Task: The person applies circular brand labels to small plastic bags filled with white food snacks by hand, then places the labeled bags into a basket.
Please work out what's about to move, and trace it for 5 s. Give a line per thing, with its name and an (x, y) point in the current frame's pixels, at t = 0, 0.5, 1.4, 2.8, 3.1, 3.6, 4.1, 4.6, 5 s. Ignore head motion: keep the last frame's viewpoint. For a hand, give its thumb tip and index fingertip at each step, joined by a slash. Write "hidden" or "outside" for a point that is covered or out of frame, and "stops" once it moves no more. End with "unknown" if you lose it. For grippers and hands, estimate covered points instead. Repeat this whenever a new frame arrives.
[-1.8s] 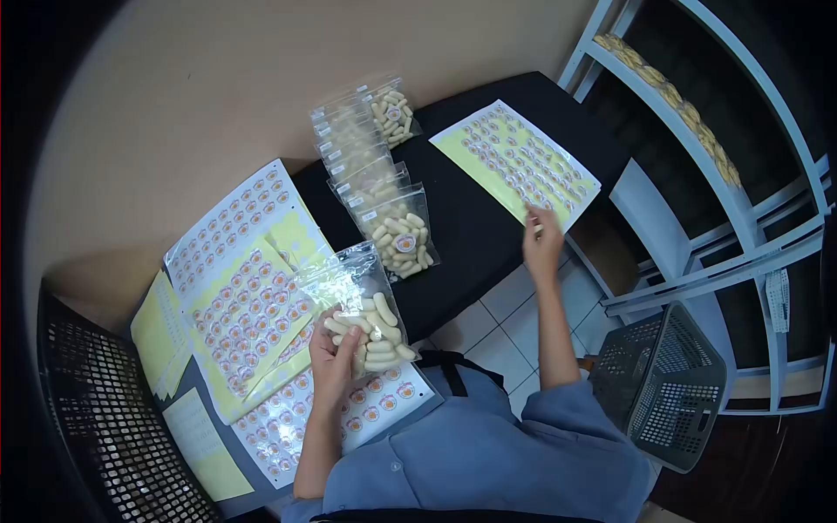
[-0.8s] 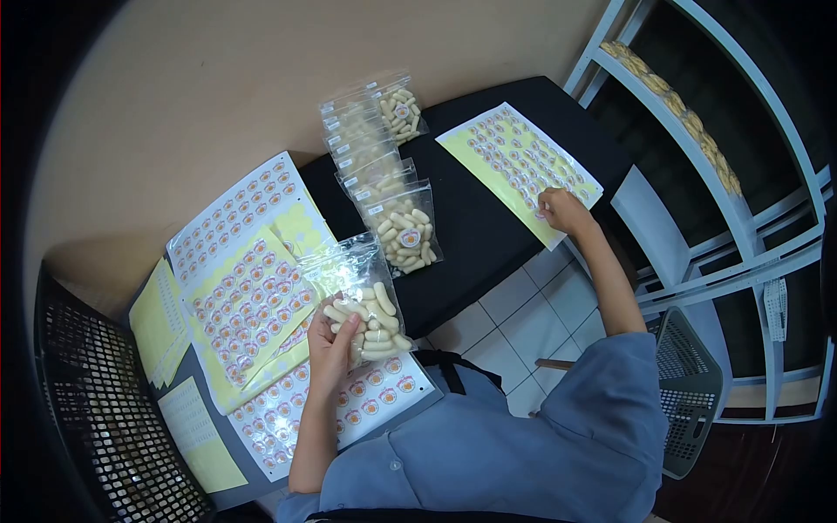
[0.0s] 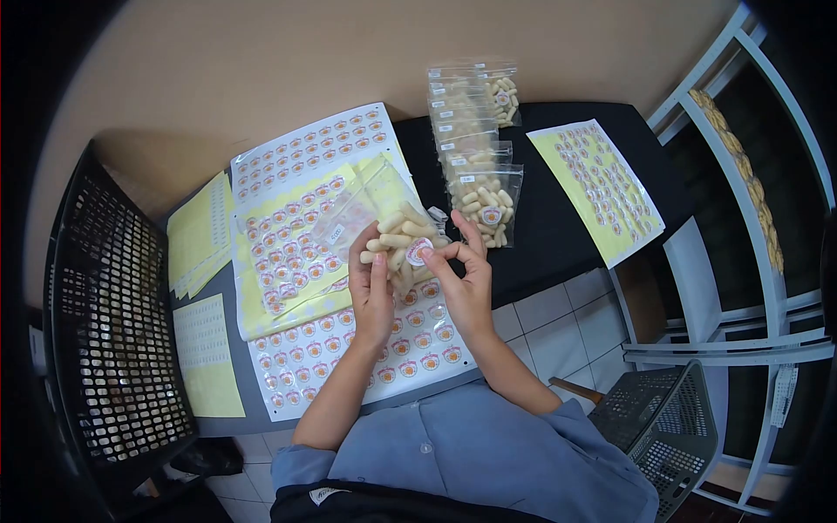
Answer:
clear zip bag of white snacks: (386, 231) (388, 231) (308, 212) (371, 249) (367, 239) (353, 206) (354, 199) (355, 215) (349, 218)
round pink and orange brand sticker: (420, 251) (410, 255) (330, 222) (408, 240) (400, 235) (384, 226) (382, 218) (381, 228) (373, 231)
left hand: (377, 254)/(374, 224) (381, 256)/(377, 225) (318, 223)/(296, 208) (393, 249)/(355, 256) (390, 240)/(344, 247) (385, 232)/(351, 228) (389, 226)/(354, 222) (372, 230)/(352, 228) (363, 237)/(348, 235)
right hand: (426, 258)/(432, 265) (415, 259)/(421, 262) (382, 196)/(350, 224) (414, 254)/(368, 204) (405, 236)/(370, 199) (383, 216)/(357, 174) (378, 207)/(358, 155) (379, 223)/(350, 172) (383, 230)/(346, 181)

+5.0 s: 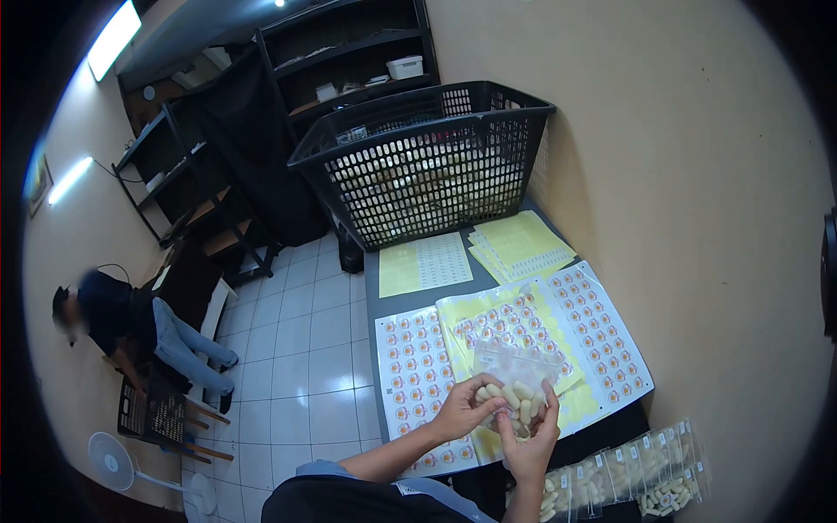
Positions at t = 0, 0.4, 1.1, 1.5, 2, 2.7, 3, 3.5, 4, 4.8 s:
clear zip bag of white snacks: (514, 388) (513, 386) (515, 386) (519, 381) (505, 381) (477, 382) (474, 382) (443, 377) (435, 369) (451, 389)
round pink and orange brand sticker: (504, 408) (503, 408) (505, 406) (505, 403) (491, 405) (466, 407) (465, 408) (440, 396) (436, 395) (454, 407)
left hand: (500, 400)/(502, 389) (503, 405)/(504, 386) (508, 403)/(510, 380) (499, 404)/(505, 378) (484, 404)/(492, 379) (457, 415)/(467, 388) (453, 416)/(461, 384) (432, 389)/(440, 375) (430, 389)/(432, 367) (447, 400)/(449, 380)
right hand: (502, 416)/(544, 382) (502, 417)/(545, 382) (505, 414)/(551, 380) (503, 411)/(545, 381) (485, 409)/(530, 378) (469, 404)/(517, 382) (462, 402)/(509, 379) (434, 399)/(479, 369) (429, 403)/(452, 391) (446, 415)/(481, 398)

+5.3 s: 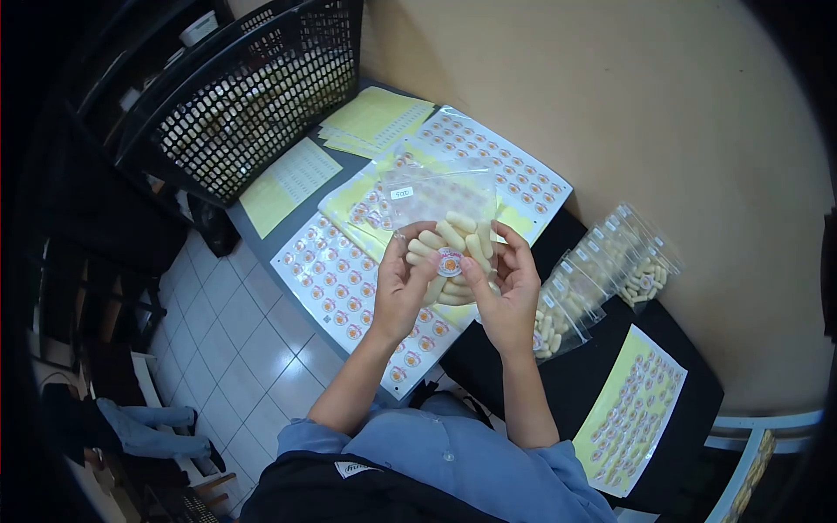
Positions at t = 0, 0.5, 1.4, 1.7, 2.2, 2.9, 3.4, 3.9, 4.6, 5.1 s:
clear zip bag of white snacks: (446, 237) (495, 248) (645, 287) (646, 289) (647, 277) (647, 277) hidden hidden hidden hidden
round pink and orange brand sticker: (449, 263) (488, 281) (631, 296) (633, 297) (634, 296) hidden hidden hidden hidden hidden
clear zip bag of white snacks: hidden hidden hidden hidden hidden hidden hidden hidden (226, 32) (267, 66)
left hand: (431, 249)/(431, 225) (490, 292)/(470, 234) (483, 294)/(484, 257) (477, 288)/(479, 253) (446, 290)/(446, 256) (260, 217)/(266, 206) (85, 169)/(86, 151) (199, 76)/(192, 77) (216, 17)/(219, 19) unknown
right hand: (465, 262)/(490, 226) (502, 287)/(530, 238) (635, 301)/(646, 297) (636, 303)/(650, 299) (635, 310)/(657, 307) (556, 251)/(571, 240) (370, 194)/(372, 178) (308, 227)/(310, 211) (318, 216)/(321, 202) unknown

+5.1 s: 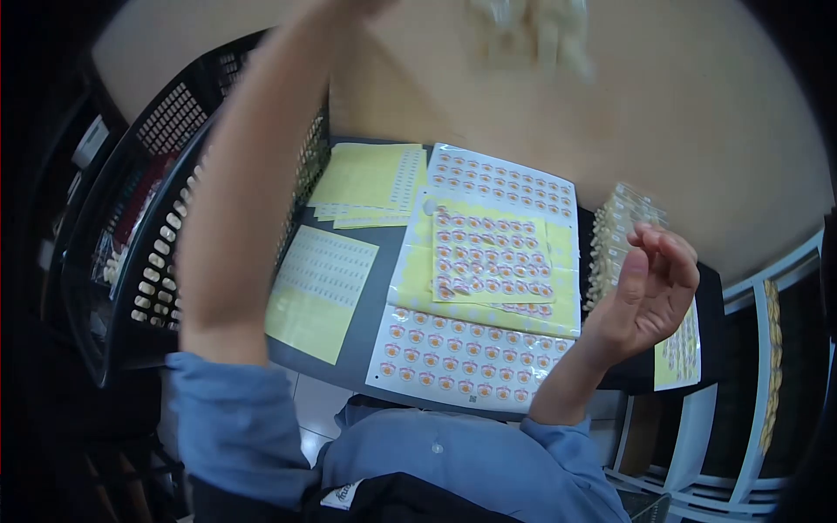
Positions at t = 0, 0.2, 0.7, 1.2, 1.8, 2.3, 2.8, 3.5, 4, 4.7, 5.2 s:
clear zip bag of white snacks: (334, 144) (511, 207) (497, 250) (491, 238) (490, 239) (479, 236) (478, 235) (488, 221) (483, 234) (477, 234) (467, 247)

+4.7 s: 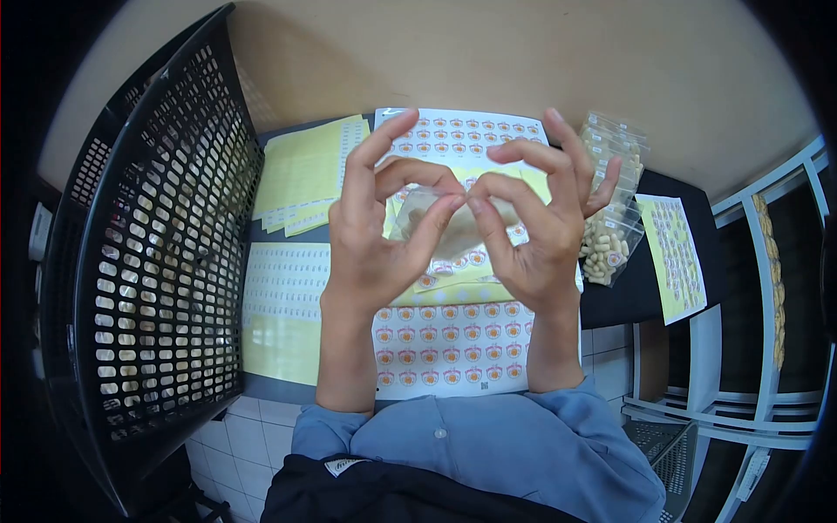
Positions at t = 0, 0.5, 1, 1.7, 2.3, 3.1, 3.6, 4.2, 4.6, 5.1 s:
clear zip bag of white snacks: (450, 226) (441, 246) (376, 220) (407, 225) (406, 230) (413, 234) (417, 235) (425, 234) (422, 239) (389, 223)
round pink and orange brand sticker: hidden hidden (430, 281) (436, 282) (465, 267) (420, 247) (427, 248) (431, 244) (427, 254) (401, 231)
left hand: (452, 197)/(406, 112) (419, 241)/(417, 184) (358, 213)/(383, 197) (384, 216)/(411, 211) (386, 218)/(398, 206) (429, 259)/(407, 208) (429, 253)/(413, 209) (429, 256)/(412, 206) (417, 235)/(408, 210) (392, 224)/(373, 201)
right hand: (479, 199)/(481, 205) (465, 209)/(473, 202) (434, 277)/(437, 270) (438, 288)/(443, 285) (469, 265)/(475, 263) (435, 244)/(441, 239) (434, 246)/(447, 224) (435, 237)/(485, 174) (428, 259)/(477, 183) (456, 233)/(502, 177)

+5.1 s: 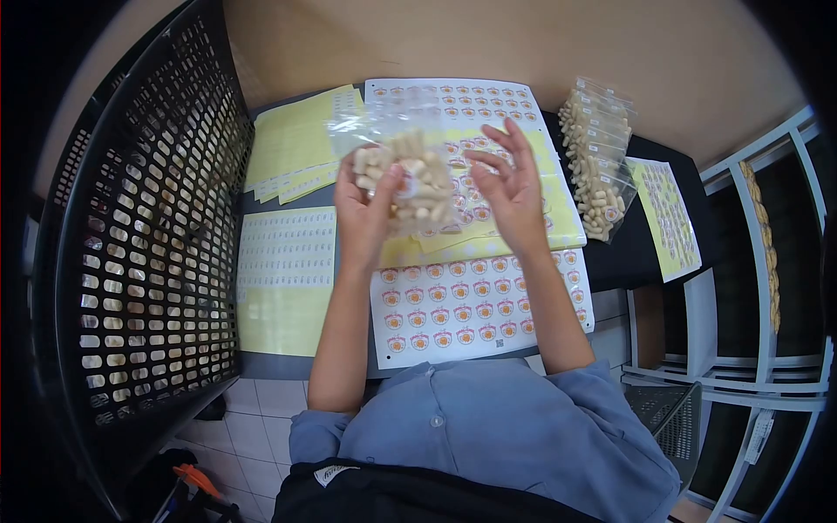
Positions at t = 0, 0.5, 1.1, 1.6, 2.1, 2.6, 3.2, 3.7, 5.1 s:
clear zip bag of white snacks: (396, 169) (349, 160) (312, 160) (264, 153) (255, 141) (451, 93) (530, 104) (640, 91) (670, 228)
round pink and orange brand sticker: (409, 175) (351, 176) (298, 173) (251, 160) (241, 152) (444, 100) (533, 112) (639, 91) (675, 239)
left hand: (400, 168)/(379, 148) (342, 156)/(332, 144) (271, 161)/(300, 146) (241, 150)/(250, 136) (234, 136)/(241, 121) (432, 76)/(436, 75) (539, 90)/(508, 81) (652, 96)/(613, 54) (666, 229)/(660, 206)
right hand: (467, 172)/(506, 121) (494, 196)/(505, 167) (433, 231)/(431, 205) (315, 336)/(303, 306) (289, 309)/(276, 277) (285, 301)/(282, 284) (287, 292)/(285, 289) (449, 186)/(434, 172) (678, 212)/(682, 188)

